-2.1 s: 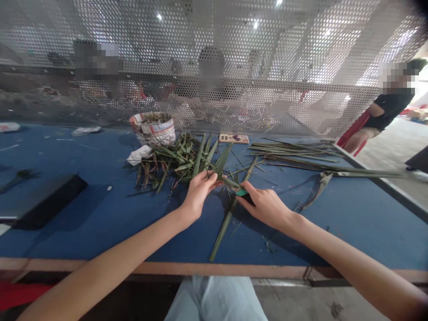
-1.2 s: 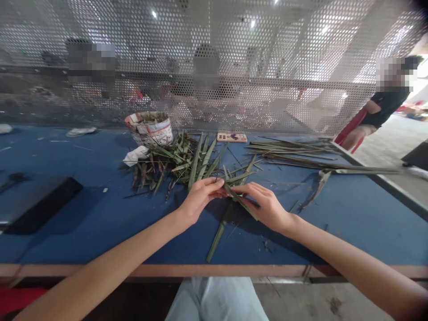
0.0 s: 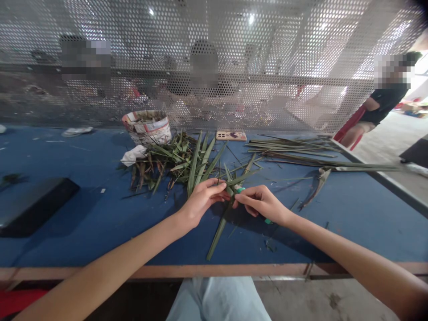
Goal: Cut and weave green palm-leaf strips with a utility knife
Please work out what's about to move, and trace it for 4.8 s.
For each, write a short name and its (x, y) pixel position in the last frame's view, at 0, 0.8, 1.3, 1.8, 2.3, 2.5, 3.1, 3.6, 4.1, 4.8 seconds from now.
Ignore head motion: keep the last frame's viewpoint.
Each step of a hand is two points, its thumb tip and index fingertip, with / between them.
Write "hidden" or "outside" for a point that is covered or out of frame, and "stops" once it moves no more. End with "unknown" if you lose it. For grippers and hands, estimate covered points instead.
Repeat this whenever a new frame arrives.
left hand: (228, 185)/(226, 187) (229, 184)/(226, 183) (230, 185)/(227, 183) (232, 187)/(229, 186) (231, 185)/(226, 184) (233, 188)/(228, 185) (228, 183)/(223, 183) (235, 194)/(228, 191) (230, 185)/(228, 184) (235, 193)/(233, 188)
right hand: (236, 196)/(235, 209) (239, 191)/(237, 203) (238, 192)/(235, 205) (238, 192)/(235, 203) (236, 195)/(239, 199) (237, 194)/(239, 198) (236, 197)/(237, 197) (236, 196)/(240, 202) (238, 193)/(237, 193) (238, 192)/(242, 197)

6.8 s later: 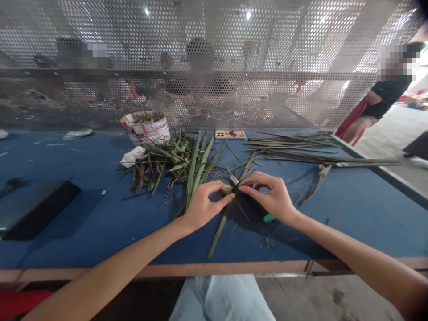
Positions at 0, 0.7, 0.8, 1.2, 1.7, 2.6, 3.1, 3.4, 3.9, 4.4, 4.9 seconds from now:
left hand: (235, 194)/(234, 193) (233, 192)/(233, 193) (233, 193)/(233, 193) (233, 185)/(234, 194) (229, 181)/(233, 192) (236, 195)/(232, 191) (232, 189)/(228, 187) (229, 184)/(226, 183) (231, 189)/(229, 186) (206, 177)/(209, 155) (226, 189)/(230, 190)
right hand: (241, 186)/(239, 187) (245, 180)/(243, 182) (245, 180)/(243, 182) (243, 178)/(242, 178) (240, 180)/(238, 183) (238, 186)/(237, 186) (242, 196)/(233, 193) (237, 201)/(230, 190) (237, 194)/(233, 191) (236, 190)/(233, 189) (236, 194)/(231, 192)

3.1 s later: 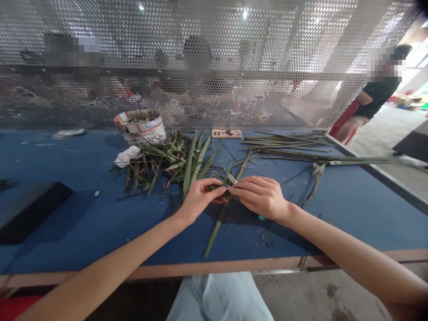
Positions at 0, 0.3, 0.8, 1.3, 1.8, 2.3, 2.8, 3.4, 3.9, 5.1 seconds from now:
left hand: (229, 188)/(225, 186) (225, 184)/(222, 183) (227, 188)/(225, 186) (202, 176)/(205, 154) (223, 188)/(226, 189) (226, 191)/(227, 191) (225, 190)/(225, 191) (222, 187)/(225, 190) (220, 187)/(224, 190) (214, 181)/(222, 178)
right hand: (238, 195)/(229, 192) (233, 200)/(226, 189) (233, 193)/(229, 190) (232, 190)/(229, 188) (233, 193)/(228, 191) (233, 193)/(226, 192) (232, 195)/(226, 193) (232, 194)/(227, 192) (232, 195)/(226, 193) (233, 188)/(230, 186)

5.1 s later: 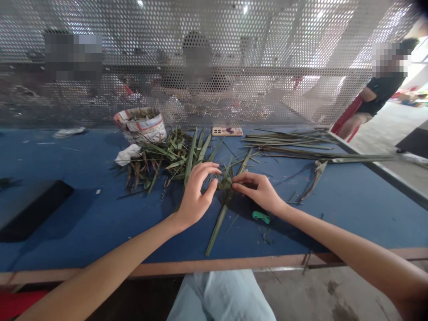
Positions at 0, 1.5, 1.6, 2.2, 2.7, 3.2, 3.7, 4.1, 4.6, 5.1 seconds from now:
woven green palm-leaf piece: (225, 185) (220, 181) (220, 181) (231, 188) (233, 189) (230, 190) (230, 194) (227, 201) (227, 199) (227, 196)
left hand: (215, 179)/(223, 176) (221, 177)/(221, 187) (221, 176)/(221, 185) (232, 190)/(232, 200) (232, 193)/(228, 204) (232, 193)/(230, 196) (233, 195)/(233, 200) (233, 195)/(231, 205) (233, 200)/(231, 200) (230, 198)/(231, 198)
right hand: (234, 186)/(231, 184) (241, 197)/(221, 185) (239, 190)/(225, 192) (236, 184)/(232, 184) (237, 184)/(232, 175) (234, 187)/(233, 191) (235, 194)/(233, 196) (230, 199)/(232, 201) (232, 194)/(231, 197) (231, 195)/(229, 194)

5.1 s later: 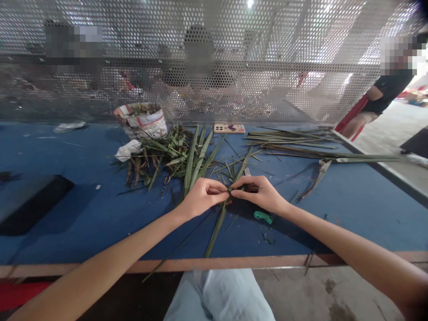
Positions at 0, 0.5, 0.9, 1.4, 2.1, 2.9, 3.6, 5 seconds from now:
woven green palm-leaf piece: (228, 194) (229, 195) (230, 195) (234, 192) (233, 193) (233, 193) (233, 192) (234, 187)
left hand: (231, 196)/(231, 196) (233, 197)/(233, 198) (233, 198)/(233, 199) (233, 195)/(232, 196) (232, 195)/(233, 196) (233, 196)/(233, 197) (232, 194)/(233, 194) (230, 187)/(232, 181)
right hand: (233, 193)/(230, 192) (233, 191)/(231, 193) (233, 192)/(231, 194) (240, 176)/(233, 184) (235, 187)/(235, 188) (235, 186)/(234, 190) (236, 184)/(236, 187) (238, 181)/(238, 187)

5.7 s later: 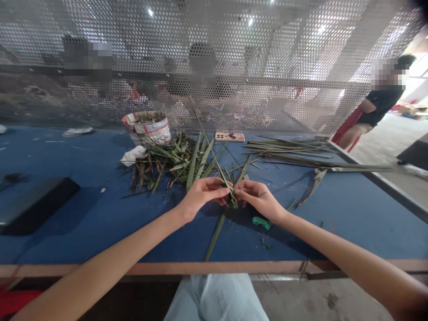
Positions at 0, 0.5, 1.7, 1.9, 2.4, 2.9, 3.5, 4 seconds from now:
woven green palm-leaf piece: (231, 193) (229, 193) (229, 194) (229, 195) (226, 202) (226, 206) stops
left hand: (230, 191)/(233, 186) (232, 194)/(236, 188) (232, 192)/(235, 189) (231, 189)/(235, 189) (234, 198)/(226, 207) (234, 208)/(224, 215) (233, 193)/(238, 209) (236, 206)/(238, 209)
right hand: (235, 191)/(236, 194) (234, 192)/(234, 195) (234, 193)/(234, 195) (233, 195)/(234, 198) (240, 186)/(234, 197) (236, 191)/(235, 195) (235, 200)/(234, 203) (233, 200)/(236, 202)

